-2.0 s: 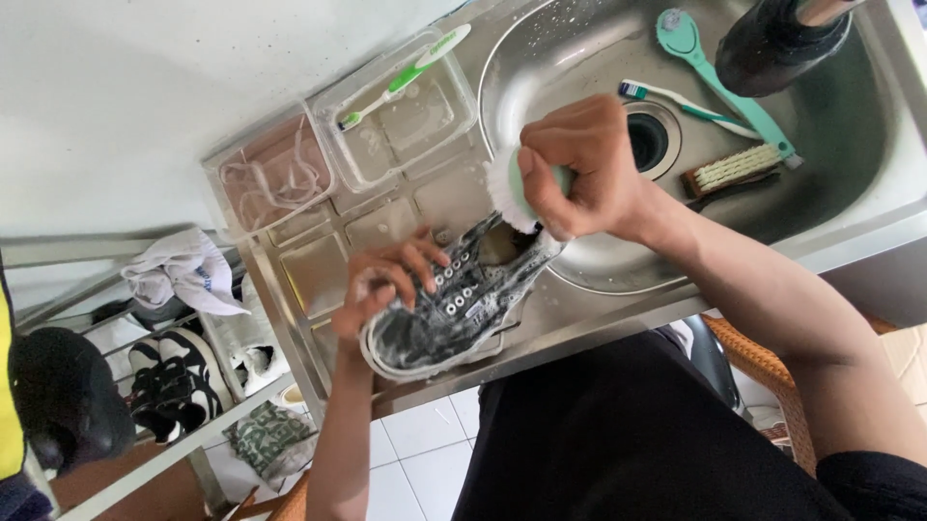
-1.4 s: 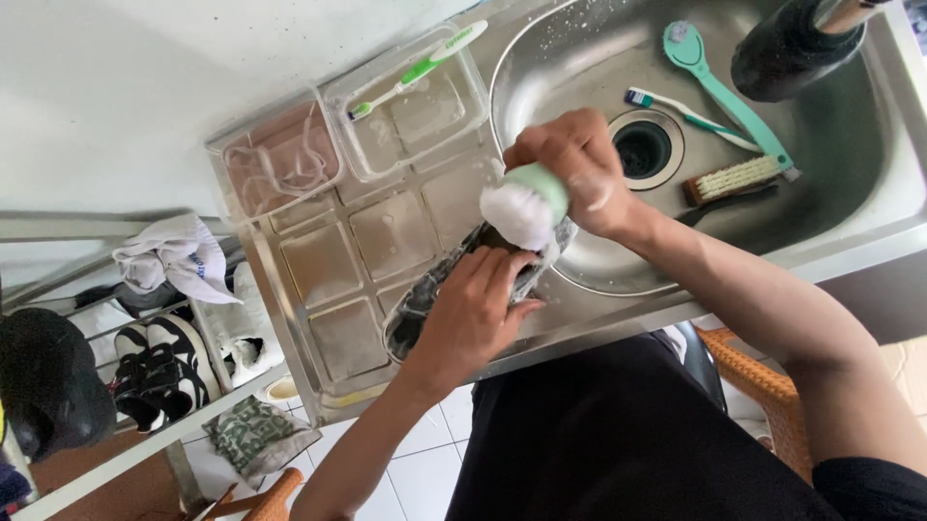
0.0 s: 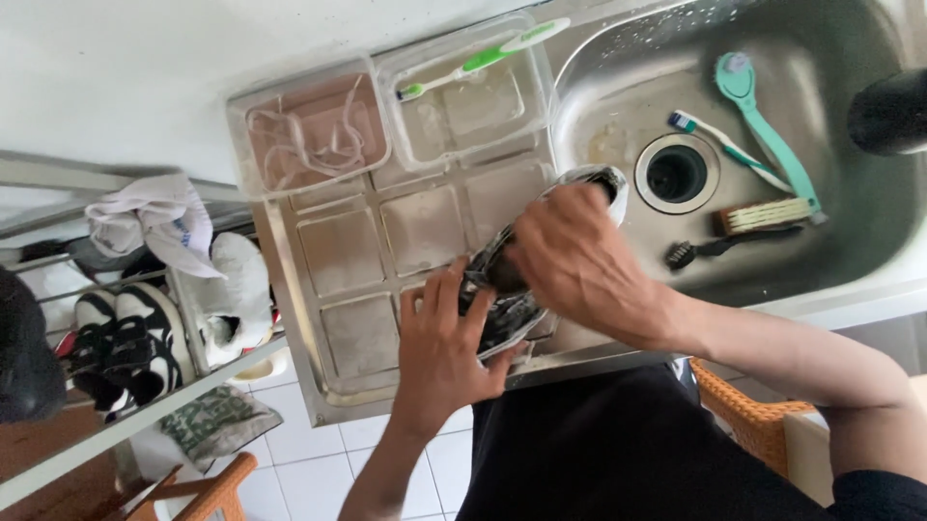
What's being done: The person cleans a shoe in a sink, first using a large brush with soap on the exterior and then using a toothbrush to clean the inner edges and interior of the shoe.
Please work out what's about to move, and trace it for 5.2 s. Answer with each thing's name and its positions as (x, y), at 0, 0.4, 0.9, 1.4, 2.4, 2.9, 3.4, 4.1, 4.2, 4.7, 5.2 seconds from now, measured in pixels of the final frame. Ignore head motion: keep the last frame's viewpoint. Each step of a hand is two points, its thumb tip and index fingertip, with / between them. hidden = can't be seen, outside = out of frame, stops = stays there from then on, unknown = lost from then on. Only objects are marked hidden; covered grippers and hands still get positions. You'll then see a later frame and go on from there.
black canvas sneaker with white sole: (514, 275) (529, 235) (551, 229) (553, 216) (519, 271) (517, 275) (517, 275) (530, 265) stops
pale green hand scrub brush: (524, 253) (539, 227) (578, 184) (548, 189) (483, 200) (401, 221) (405, 217) (428, 192) stops
lime green and white toothbrush: (482, 59) (482, 59) (482, 59) (482, 59) (482, 59) (482, 59) (482, 59) (476, 65) (489, 64) (493, 65) (520, 103)
left hand: (519, 339)/(492, 288) (531, 318)/(497, 266) (546, 303)/(519, 258) (541, 293)/(520, 253) (496, 333)/(483, 277) (504, 331)/(488, 277) (500, 330)/(485, 277) (505, 332)/(481, 276) stops
right hand: (503, 251)/(524, 245) (524, 241)/(527, 225) (552, 192)/(570, 165) (575, 205)/(545, 215) (516, 207)/(459, 191) (422, 220)/(432, 221) (420, 231)/(418, 222) (463, 73)/(448, 62) (479, 57)/(466, 37) (488, 60)/(478, 48) (561, 78)/(524, 85)

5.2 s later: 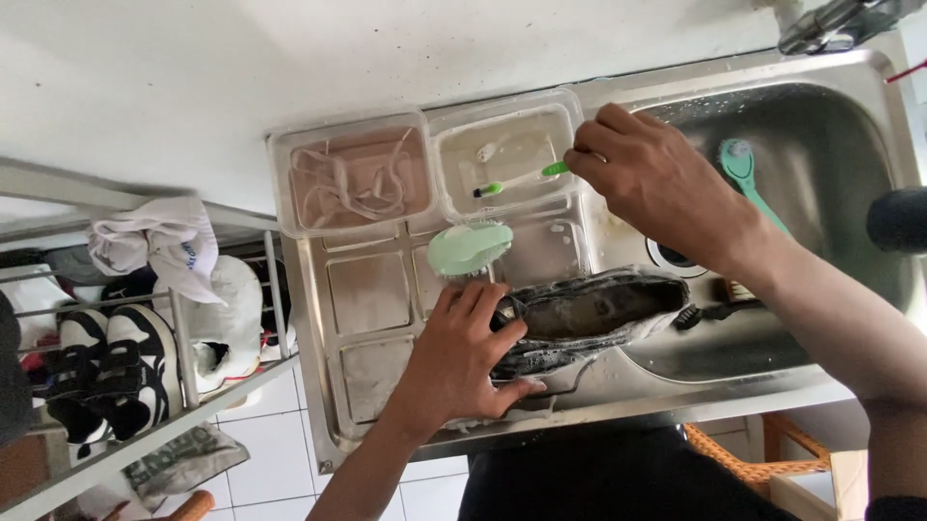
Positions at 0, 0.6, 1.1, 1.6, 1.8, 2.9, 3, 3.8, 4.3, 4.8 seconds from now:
black canvas sneaker with white sole: (565, 323) (563, 323) (562, 325) (564, 323) (561, 325) (565, 319) (558, 314) (481, 285) (529, 318) (548, 358)
lime green and white toothbrush: (555, 169) (607, 241) (654, 306) hidden hidden (679, 296) (663, 291) (564, 298) (581, 324) (593, 308)
left hand: (543, 389)/(514, 329) (552, 405)/(524, 332) (526, 378)/(530, 340) (556, 378)/(534, 321) (565, 389)/(532, 323) (555, 360)/(560, 353) (552, 363)/(559, 350) (495, 360)/(468, 346) (508, 407)/(449, 301) (570, 369)/(610, 249)
right hand: (608, 158)/(575, 161) (639, 248)/(633, 221) (666, 318)/(712, 328) (630, 316)/(618, 321) (621, 315)/(601, 320) (731, 279)/(714, 305) (672, 285)/(691, 290) (609, 310)/(579, 312) (640, 344)/(601, 322) (625, 311)/(615, 310)

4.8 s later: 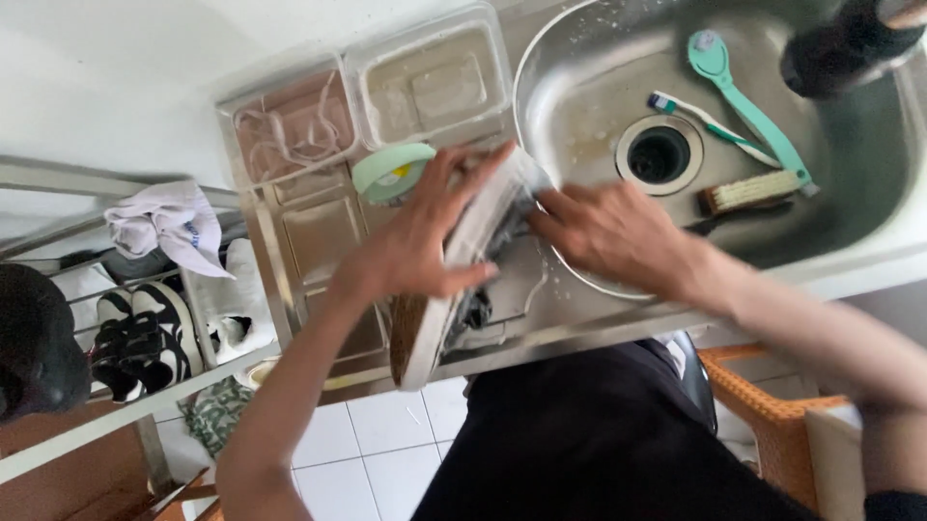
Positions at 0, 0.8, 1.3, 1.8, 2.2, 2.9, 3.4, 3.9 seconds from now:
black canvas sneaker with white sole: (463, 268) (441, 219) (449, 212) (438, 230) (440, 253) (444, 246) (437, 249) (430, 242)
lime green and white toothbrush: (537, 222) (562, 193) (560, 218) (553, 205) (542, 213) (542, 225) (546, 201) (540, 230)
left hand: (496, 280)/(507, 145) (462, 233)/(497, 139) (473, 221)/(484, 142) (442, 230)/(455, 143) (458, 238)/(456, 153) (464, 238)/(463, 145) (464, 256)/(469, 150) (446, 252)/(463, 144)
right hand: (557, 218)/(545, 218) (594, 206)/(576, 185) (603, 247)/(583, 243) (587, 228)/(565, 210) (569, 232)/(572, 233) (576, 246)/(566, 250) (596, 216)/(573, 205) (577, 201)/(562, 198)

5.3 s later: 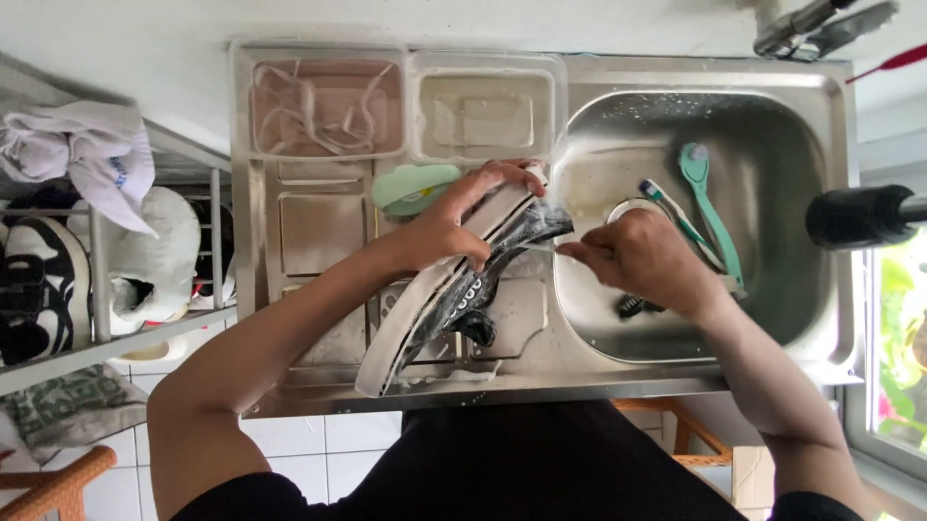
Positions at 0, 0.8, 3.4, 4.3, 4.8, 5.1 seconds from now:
black canvas sneaker with white sole: (456, 282) (462, 277) (365, 187) (408, 167) (430, 245) (467, 277)
lime green and white toothbrush: (558, 249) (606, 249) (576, 255) (562, 261) (554, 278) (561, 269)
left hand: (482, 266)/(536, 192) (490, 250)/(551, 171) (350, 258)/(349, 262) (433, 231)/(445, 221) (443, 230)/(466, 216) (461, 212)/(474, 231)
right hand: (564, 252)/(603, 270) (618, 243)/(651, 255) (627, 268)/(587, 240) (607, 286)/(599, 285) (603, 288)/(592, 286) (600, 307)/(585, 300)

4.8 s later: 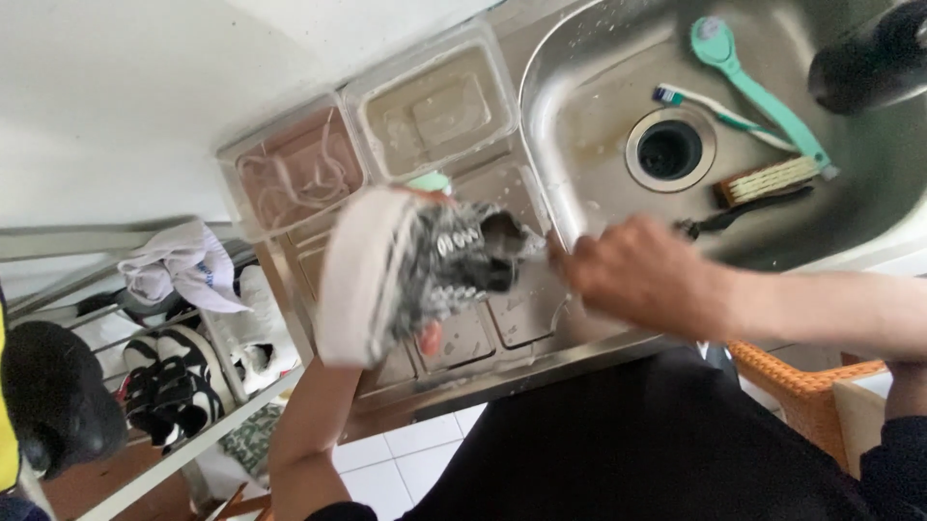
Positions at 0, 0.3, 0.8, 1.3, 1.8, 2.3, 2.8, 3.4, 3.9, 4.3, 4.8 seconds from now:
black canvas sneaker with white sole: (413, 271) (451, 291) (390, 264) (394, 264) (410, 242) (397, 242) (413, 275) (389, 277) (426, 277) (420, 267) (370, 250)
lime green and white toothbrush: (547, 256) (548, 247) (544, 248) (560, 231) (543, 220) (549, 207) (550, 213) (556, 230) (553, 231) (543, 232) (523, 202)
left hand: (419, 253)/(439, 230) (418, 236)/(447, 243) (422, 216)/(448, 192) (416, 232)/(433, 172) (406, 306)/(405, 190) (380, 357)/(320, 172) (399, 366)/(335, 215) (336, 363)/(297, 196) (390, 302)/(346, 185) (392, 370)/(340, 171) (342, 344)/(318, 171)
right hand: (600, 252)/(593, 250) (601, 273)/(586, 269) (594, 262)/(598, 266) (613, 237)/(586, 225) (590, 211)/(557, 205) (557, 212)/(566, 209) (559, 218)/(578, 209) (563, 227)/(575, 228) (552, 238)/(561, 229) (581, 226)/(593, 239) (566, 212)/(538, 197)

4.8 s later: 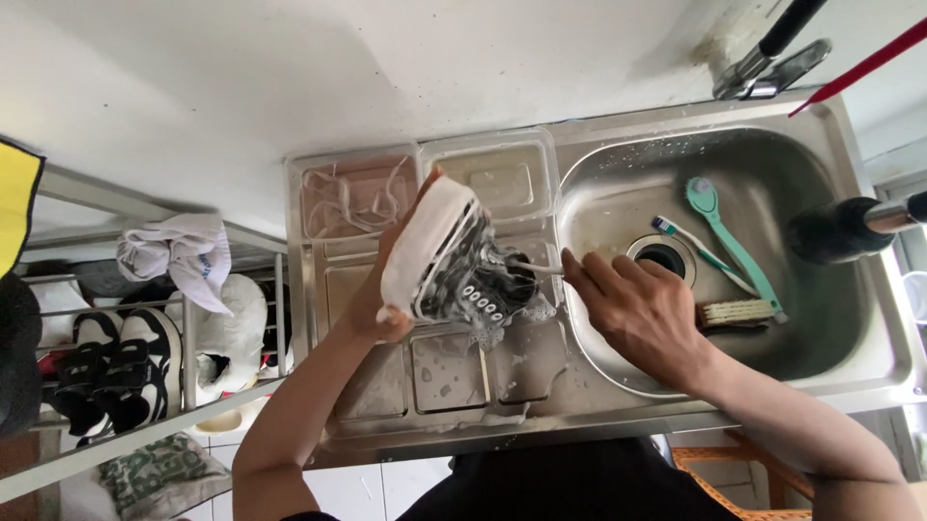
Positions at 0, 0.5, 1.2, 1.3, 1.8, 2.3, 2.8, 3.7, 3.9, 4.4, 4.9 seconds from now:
black canvas sneaker with white sole: (456, 265) (472, 279) (451, 280) (456, 286) (456, 278) (447, 258) (454, 232) (479, 307) (495, 316) (540, 325) (546, 295)
lime green and white toothbrush: (558, 271) (568, 285) (569, 311) (556, 329) (560, 317) (564, 306) (565, 279) (582, 321) (574, 315) (581, 314) (596, 308)
left hand: (405, 339)/(435, 193) (403, 336)/(466, 213) (400, 287)/(464, 205) (404, 277)/(466, 202) (400, 251)/(460, 201) (397, 212)/(456, 187) (409, 203)/(462, 194) (429, 219)/(443, 207) (490, 254)/(487, 232) (555, 358)/(551, 224) (516, 309)/(572, 238)
right hand: (593, 287)/(570, 270) (604, 311)/(576, 296) (601, 321)/(588, 320) (593, 341)/(581, 339) (610, 319)/(571, 309) (613, 312)/(594, 305) (612, 307)/(592, 299) (614, 338)/(608, 330) (587, 320)/(588, 321) (587, 319)/(589, 312) (606, 310)/(613, 303)

